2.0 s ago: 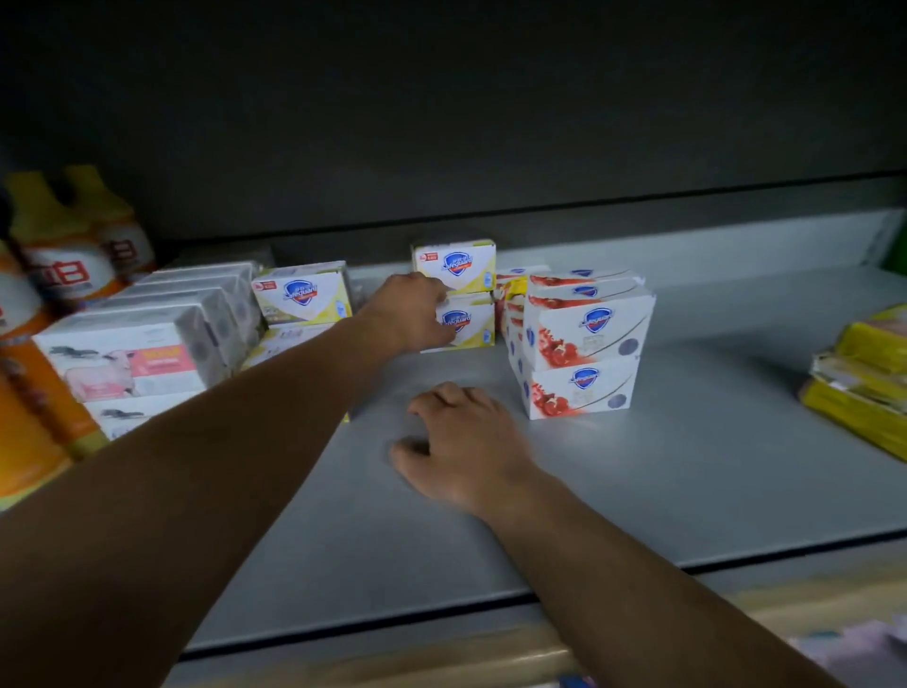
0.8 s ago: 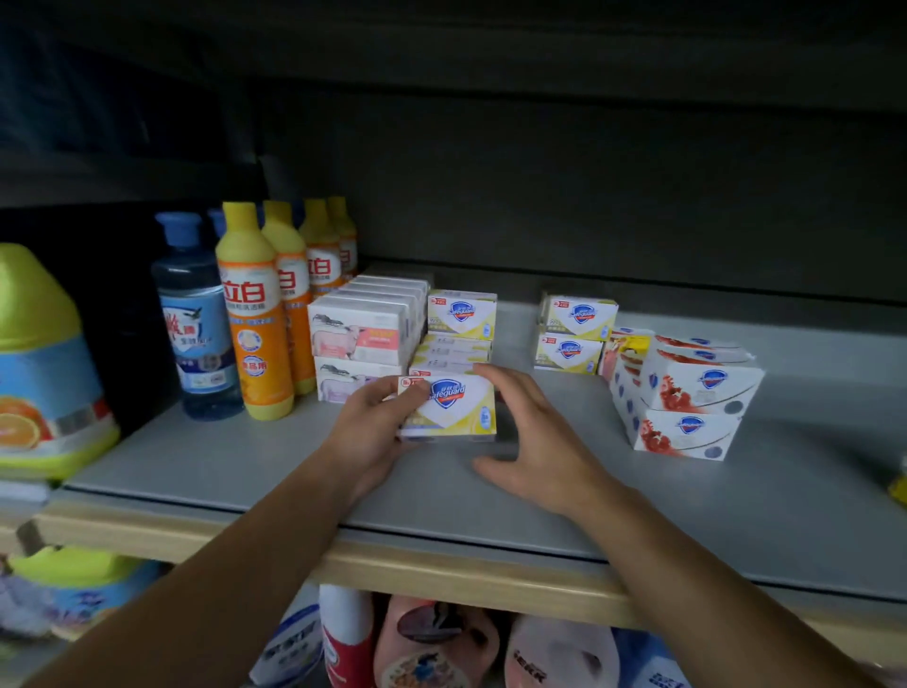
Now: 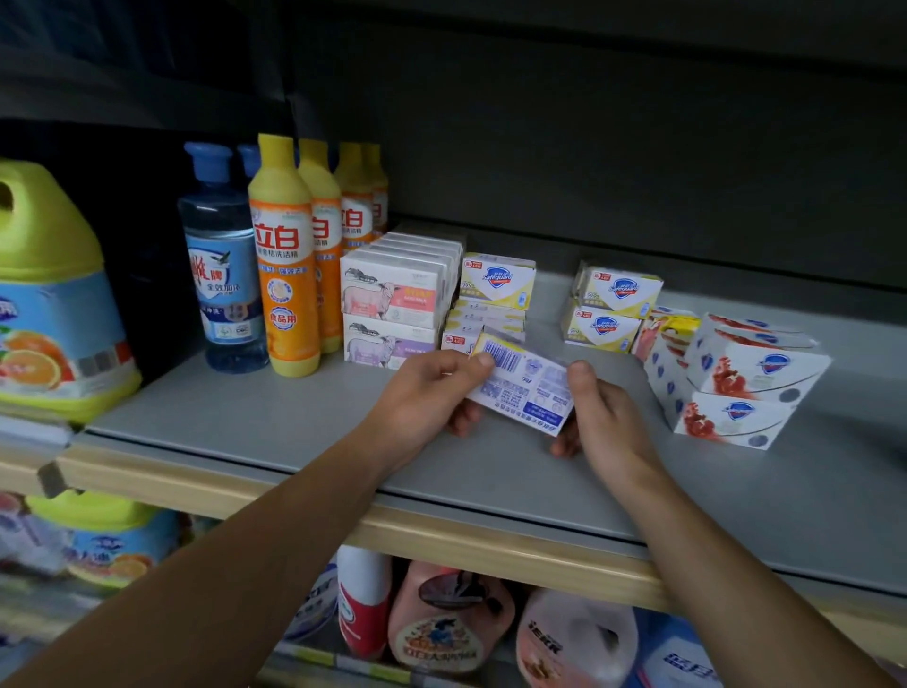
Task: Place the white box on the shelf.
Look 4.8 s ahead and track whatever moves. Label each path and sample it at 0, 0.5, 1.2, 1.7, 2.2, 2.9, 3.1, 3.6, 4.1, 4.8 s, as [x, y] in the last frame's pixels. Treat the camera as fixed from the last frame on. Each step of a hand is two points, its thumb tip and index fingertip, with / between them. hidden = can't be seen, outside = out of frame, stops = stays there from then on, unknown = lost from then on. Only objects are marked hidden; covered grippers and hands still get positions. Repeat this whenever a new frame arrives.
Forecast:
white and yellow Safeguard soap box: [522, 383] [526, 355] [511, 373] [517, 397] [514, 406] [495, 273] [486, 283] stops
left hand: [491, 352]/[488, 388] [493, 346]/[488, 344] [474, 356]/[484, 343] [498, 387]/[497, 363] [437, 407]/[421, 385] [430, 403]/[426, 381] [431, 403]/[426, 384] [430, 405]/[424, 390] [430, 402]/[431, 371] [617, 299]/[610, 272]
right hand: [573, 359]/[541, 402] [560, 374]/[559, 353] [539, 403]/[541, 356] [551, 392]/[546, 362] [529, 397]/[531, 359] [499, 271]/[505, 239] [492, 284]/[498, 256] [492, 283]/[506, 250] [561, 420]/[569, 389] [564, 422]/[567, 399]

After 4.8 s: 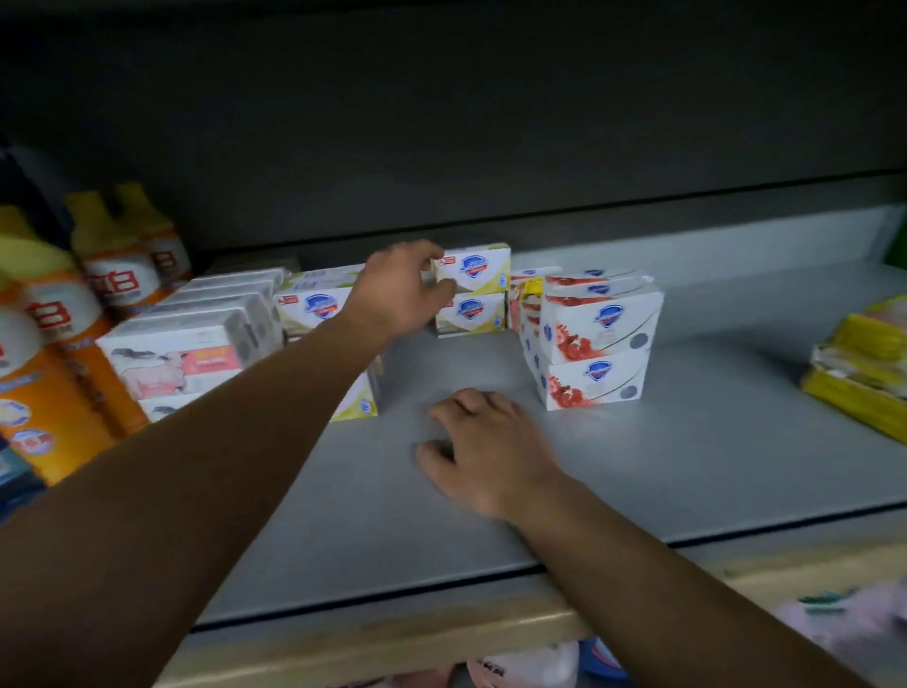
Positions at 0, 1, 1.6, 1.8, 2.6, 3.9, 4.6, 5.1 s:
white and yellow Safeguard soap box: [473, 268] [402, 336] [314, 424] [317, 407] [308, 418] [348, 443] [317, 315] [319, 301]
left hand: [452, 284]/[442, 256] [374, 350]/[356, 310] [267, 410]/[278, 431] [230, 386]/[279, 424] [238, 391]/[273, 400] [317, 463]/[299, 412] [263, 485]/[258, 458] [258, 483]/[263, 455]
right hand: [425, 441]/[433, 409] [414, 450]/[434, 406] [362, 459]/[338, 376] [351, 430]/[348, 391] [344, 435]/[338, 380] [370, 449]/[372, 399] [317, 322]/[322, 277] [323, 299]/[324, 264]

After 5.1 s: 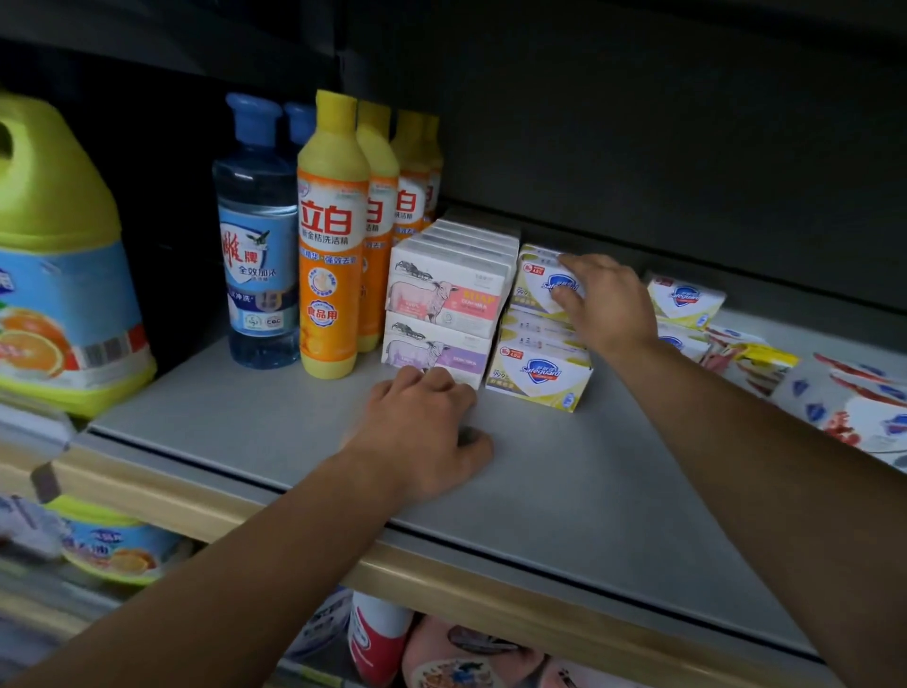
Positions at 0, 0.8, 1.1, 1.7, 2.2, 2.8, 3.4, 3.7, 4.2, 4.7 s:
white and yellow Safeguard soap box: [682, 346] [682, 346] [682, 346] [682, 346] [677, 357] [592, 420] [611, 414] [612, 428] [588, 420] [584, 422]
left hand: [485, 433]/[470, 406] [489, 436]/[472, 404] [521, 425]/[525, 386] [680, 349]/[670, 320] [670, 354]/[658, 313] [576, 406]/[561, 385] [543, 387]/[557, 413] [570, 388]/[531, 430] [544, 387]/[546, 371] [532, 404]/[552, 366]
right hand: [557, 285]/[566, 253] [615, 338]/[630, 301] [629, 467]/[633, 431] [634, 463]/[631, 428] [637, 464]/[634, 426] [623, 491]/[651, 394] [633, 418]/[615, 416] [678, 403]/[616, 430] [596, 461]/[626, 375] [600, 469]/[602, 402]

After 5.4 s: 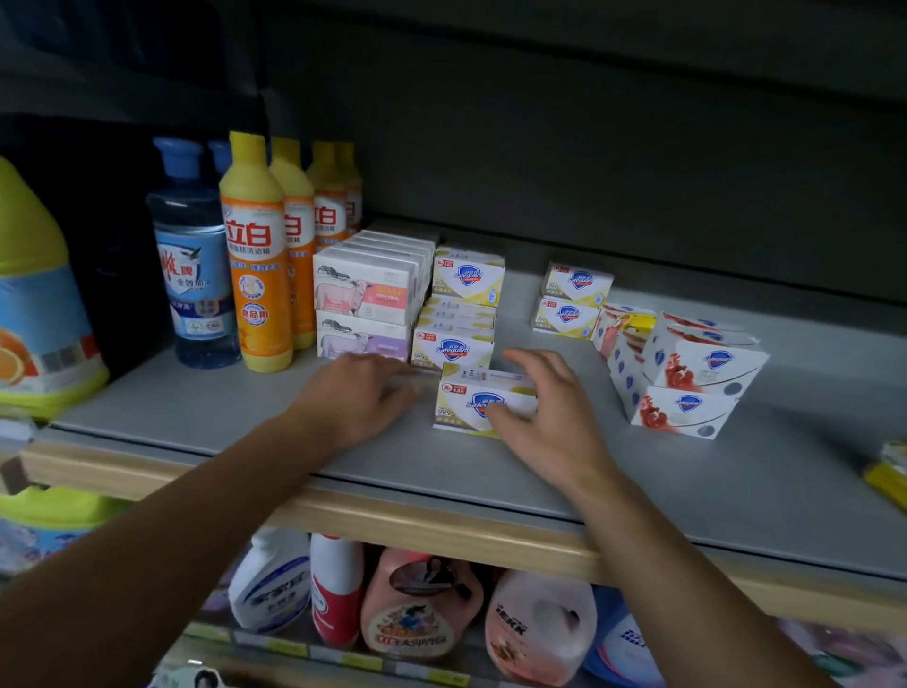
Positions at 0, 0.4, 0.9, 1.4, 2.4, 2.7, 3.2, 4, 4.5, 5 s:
white and yellow Safeguard soap box: [485, 403] [496, 297] [458, 284] stops
white and yellow Safeguard soap box: [578, 282] [578, 282] [578, 282] [578, 282] [578, 282] [585, 286] [598, 278] [450, 374] [478, 376] [458, 371]
left hand: [419, 383]/[412, 378] [411, 405]/[402, 390] [407, 402]/[406, 385] [410, 402]/[407, 380] [571, 277]/[563, 258] [578, 293]/[562, 275] [588, 276]/[577, 249] [435, 363]/[428, 358] [441, 340]/[433, 382] [426, 347]/[432, 346]
right hand: [491, 407]/[499, 355] [499, 302]/[506, 268] [465, 282]/[476, 257] [493, 282]/[510, 254] [531, 405]/[540, 386] [532, 405]/[539, 388] [533, 408]/[540, 387] [478, 418]/[494, 338] [528, 358]/[494, 382] [483, 410]/[502, 344]

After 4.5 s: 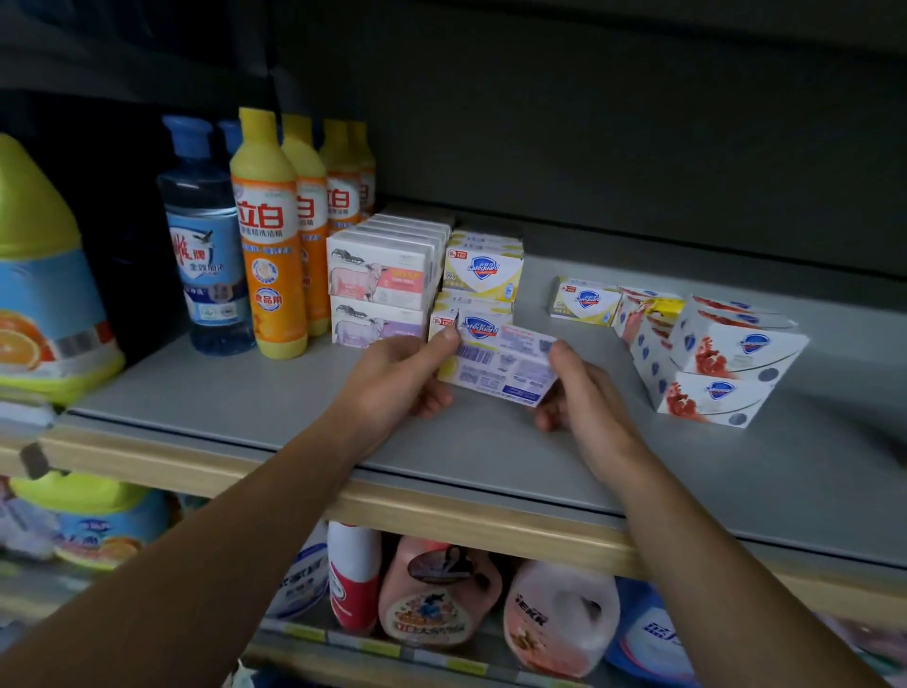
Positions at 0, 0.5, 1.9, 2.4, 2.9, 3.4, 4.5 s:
white and yellow Safeguard soap box: [499, 360] [478, 356] [498, 385] [497, 276] [475, 278] [471, 277] [478, 278]
left hand: [460, 323]/[452, 367] [444, 330]/[450, 330] [433, 396]/[416, 376] [419, 397]/[408, 384] [423, 399]/[413, 382] [422, 398]/[415, 382] [617, 274]/[612, 255]
right hand: [552, 341]/[515, 367] [503, 395]/[524, 327] [509, 388]/[512, 347] [499, 278]/[504, 245] [483, 279]/[484, 249] [478, 276]/[481, 247] [555, 400]/[558, 375]

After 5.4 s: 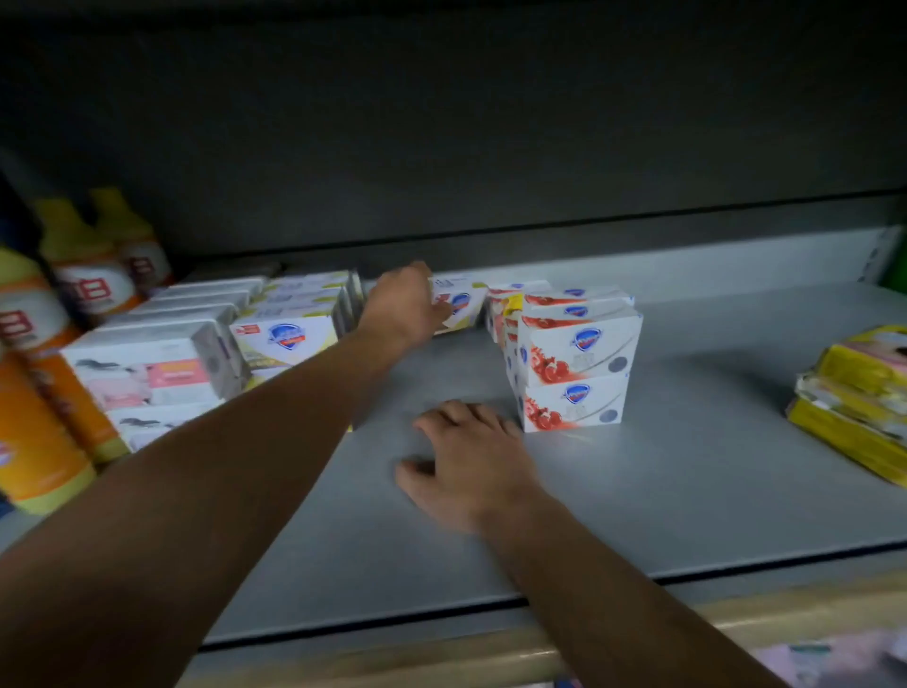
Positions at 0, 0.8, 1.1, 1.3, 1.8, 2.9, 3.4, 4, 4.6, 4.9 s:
white and yellow Safeguard soap box: [456, 304] [248, 460] [286, 471] [283, 474] [285, 467] [298, 487] [277, 396] [261, 355] [267, 361] [267, 361]
left hand: [446, 299]/[422, 281] [203, 440]/[214, 452] [210, 445]/[239, 492] [206, 446]/[238, 496] [238, 464]/[233, 420] [216, 512]/[212, 492] [199, 526]/[217, 498] [217, 515]/[221, 486] [209, 521]/[221, 488] [266, 506]/[268, 463]
right hand: [403, 459]/[415, 418] [303, 502]/[294, 423] [336, 425]/[317, 450] [335, 419]/[318, 447] [334, 458]/[330, 408] [331, 483]/[328, 429] [287, 401]/[278, 354] [274, 355]/[269, 317] [389, 363]/[401, 306] [554, 368]/[568, 294]

